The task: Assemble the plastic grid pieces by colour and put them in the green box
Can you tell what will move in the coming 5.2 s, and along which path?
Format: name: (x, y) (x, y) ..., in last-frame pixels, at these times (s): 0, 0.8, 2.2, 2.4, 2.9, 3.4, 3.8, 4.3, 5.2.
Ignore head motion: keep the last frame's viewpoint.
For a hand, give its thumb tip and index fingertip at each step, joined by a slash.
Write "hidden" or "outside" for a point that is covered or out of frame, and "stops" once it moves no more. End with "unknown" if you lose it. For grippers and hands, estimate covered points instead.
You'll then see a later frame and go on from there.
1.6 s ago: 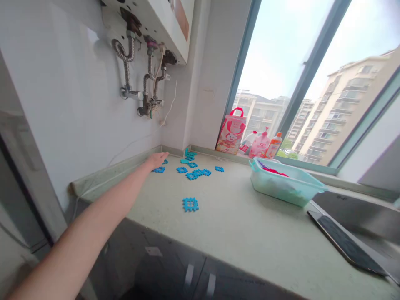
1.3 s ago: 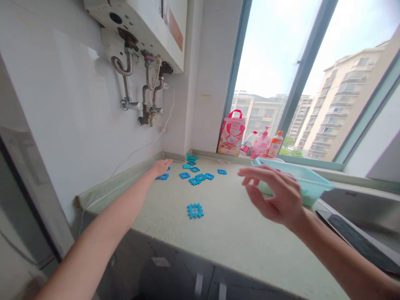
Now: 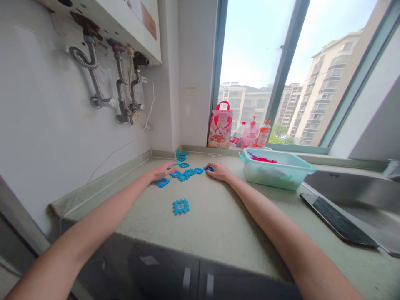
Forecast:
blue window grid piece: (209, 168) hidden (184, 175) (184, 175) (184, 175) (184, 175) (184, 175) (185, 176) hidden
blue window grid piece: (175, 174) hidden (167, 180) (167, 179) (167, 179) (167, 179) (167, 179) hidden hidden
blue window grid piece: (169, 168) (167, 170) (164, 169) (163, 169) (162, 168) (160, 167) (153, 165) stops
left hand: (177, 169)/(179, 164) (195, 180)/(197, 171) (165, 168)/(167, 168) (164, 166)/(165, 168) (165, 166)/(167, 166) (165, 165)/(166, 167) (169, 163)/(170, 165) (183, 173)/(186, 170) (184, 169)/(180, 172)
right hand: (207, 171)/(207, 169) (196, 169)/(196, 161) (187, 158)/(185, 156) (187, 157)/(186, 155) (186, 159)/(178, 151) (188, 159)/(181, 155) (187, 158)/(184, 155) (188, 157)/(187, 154) (194, 162)/(193, 159)

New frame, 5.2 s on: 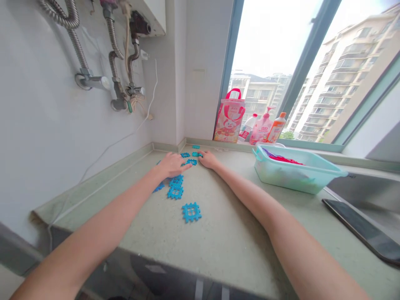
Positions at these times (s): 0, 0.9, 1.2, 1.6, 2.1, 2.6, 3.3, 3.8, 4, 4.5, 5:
teal grid piece: (196, 154) (222, 173) (221, 172) (224, 176) (224, 176) (224, 176) (224, 176) (238, 192) (247, 195) (250, 192) (249, 196)
teal grid piece: hidden (206, 161) (206, 161) (206, 161) (206, 161) (206, 161) (220, 177) (237, 196) stops
teal grid piece: (196, 147) (196, 147) (196, 147) (196, 147) (196, 147) (195, 149) (214, 172) (224, 183) stops
blue window grid piece: (191, 212) (191, 212) (191, 212) (191, 212) (191, 212) (191, 212) (191, 212) (191, 212) (191, 209) (180, 193) (180, 193)
left hand: (191, 165)/(185, 167) (198, 175)/(199, 167) (202, 179)/(200, 166) (198, 175)/(193, 164) (200, 177)/(190, 171) (197, 175)/(188, 170) (193, 172)/(187, 168) (199, 194)/(205, 173) (199, 209)/(214, 181) (194, 182)/(196, 168) (206, 190)/(210, 184)
right hand: (200, 156)/(198, 153) (221, 177)/(217, 171) (218, 176)/(216, 166) (219, 158)/(218, 155) (204, 147)/(202, 148) (193, 151)/(198, 148) (213, 182)/(212, 174) (232, 192)/(227, 179) (246, 184)/(239, 182) (249, 205)/(241, 191) (259, 207)/(251, 197)

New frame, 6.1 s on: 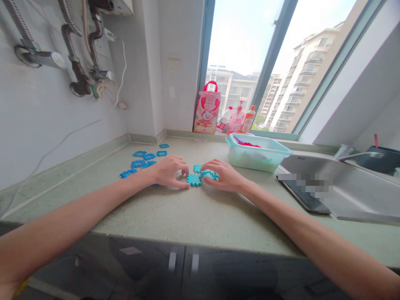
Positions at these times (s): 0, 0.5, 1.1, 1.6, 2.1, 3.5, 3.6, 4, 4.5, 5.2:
teal grid piece: (210, 174) (218, 173) stops
teal grid piece: (209, 176) (209, 176) (197, 161) (197, 175) (197, 179) (195, 179) stops
teal grid piece: (198, 168) (198, 168) (198, 168) (198, 168) (198, 168) hidden hidden (201, 174) (204, 167) (194, 178)
left hand: (189, 187)/(187, 178) (189, 188)/(192, 174) (196, 162)/(193, 163) (189, 190)/(190, 174) (189, 186)/(189, 179) (188, 186)/(190, 178) (187, 185)/(191, 178) (187, 186)/(192, 177) (188, 187)/(189, 178) (187, 185)/(187, 179)
right hand: (204, 179)/(199, 174) (211, 179)/(206, 169) (203, 174)/(198, 160) (201, 180)/(199, 173) (200, 186)/(196, 178) (202, 185)/(196, 177) (201, 185)/(196, 176) (205, 181)/(200, 171) (207, 172)/(205, 167) (197, 187)/(195, 178)

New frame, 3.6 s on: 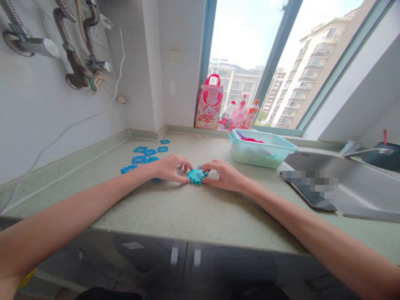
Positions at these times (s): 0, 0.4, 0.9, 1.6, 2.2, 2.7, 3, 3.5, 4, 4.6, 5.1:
teal grid piece: (196, 179) (196, 179) (196, 179) (194, 178) (196, 179) (197, 177) (198, 177) (199, 178) (199, 178) (201, 177) (210, 168)
teal grid piece: (219, 169) (219, 169) (219, 169) (222, 169) (224, 169) (225, 171) (220, 168) (199, 171) (200, 172) (202, 171) (211, 164)
teal grid piece: (196, 175) (196, 176) (196, 175) (194, 175) (195, 176) (196, 175) (198, 174) (199, 175) (199, 176) (200, 175) (209, 166)
teal grid piece: hidden (203, 170) (206, 163) (197, 174) (196, 174) (197, 172) (199, 172) (199, 173) (200, 174) (202, 174) (211, 165)
left hand: (189, 181)/(192, 174) (188, 182)/(194, 173) (190, 183)/(191, 174) (189, 181)/(189, 175) (189, 185)/(191, 174) (192, 182)/(191, 173) (194, 182)/(192, 173) (198, 184)/(193, 176) (192, 183)/(190, 174) (193, 178)/(194, 169) (177, 156)/(176, 155)
right hand: (203, 181)/(198, 172) (207, 177)/(201, 167) (209, 167)/(207, 163) (199, 183)/(197, 174) (225, 178)/(217, 161) (223, 176)/(213, 166) (218, 167)/(212, 163) (203, 178)/(202, 168) (207, 185)/(202, 164) (202, 188)/(197, 163) (209, 172)/(205, 161)

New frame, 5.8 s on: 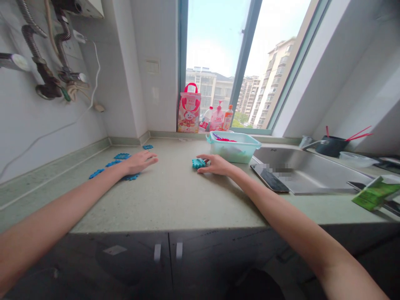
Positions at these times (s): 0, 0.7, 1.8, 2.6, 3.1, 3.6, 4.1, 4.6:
blue window grid piece: (96, 173) (96, 173) (96, 173) (96, 173) (102, 179) (117, 177) stops
right hand: (198, 172)/(196, 158) (197, 170)/(192, 160) (235, 132)/(237, 129) (194, 173)/(191, 165) stops

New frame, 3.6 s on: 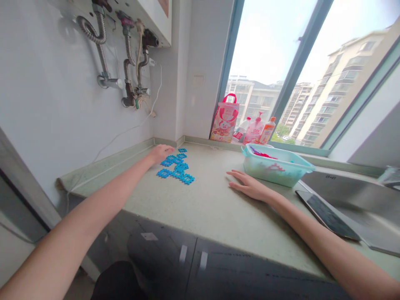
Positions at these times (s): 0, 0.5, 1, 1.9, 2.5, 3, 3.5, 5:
left hand: (174, 151)/(175, 152) (185, 163)/(181, 162) (182, 166)/(180, 161) (197, 161)/(196, 152) (190, 165)/(191, 160) (190, 168)/(192, 163) (190, 166)/(192, 163) (183, 152)/(186, 152)
right hand: (230, 184)/(226, 174) (228, 184)/(225, 174) (228, 183)/(224, 176) (230, 184)/(225, 177) (230, 184)/(224, 177) (230, 184)/(224, 177) (230, 184)/(224, 178) (218, 188)/(212, 177)

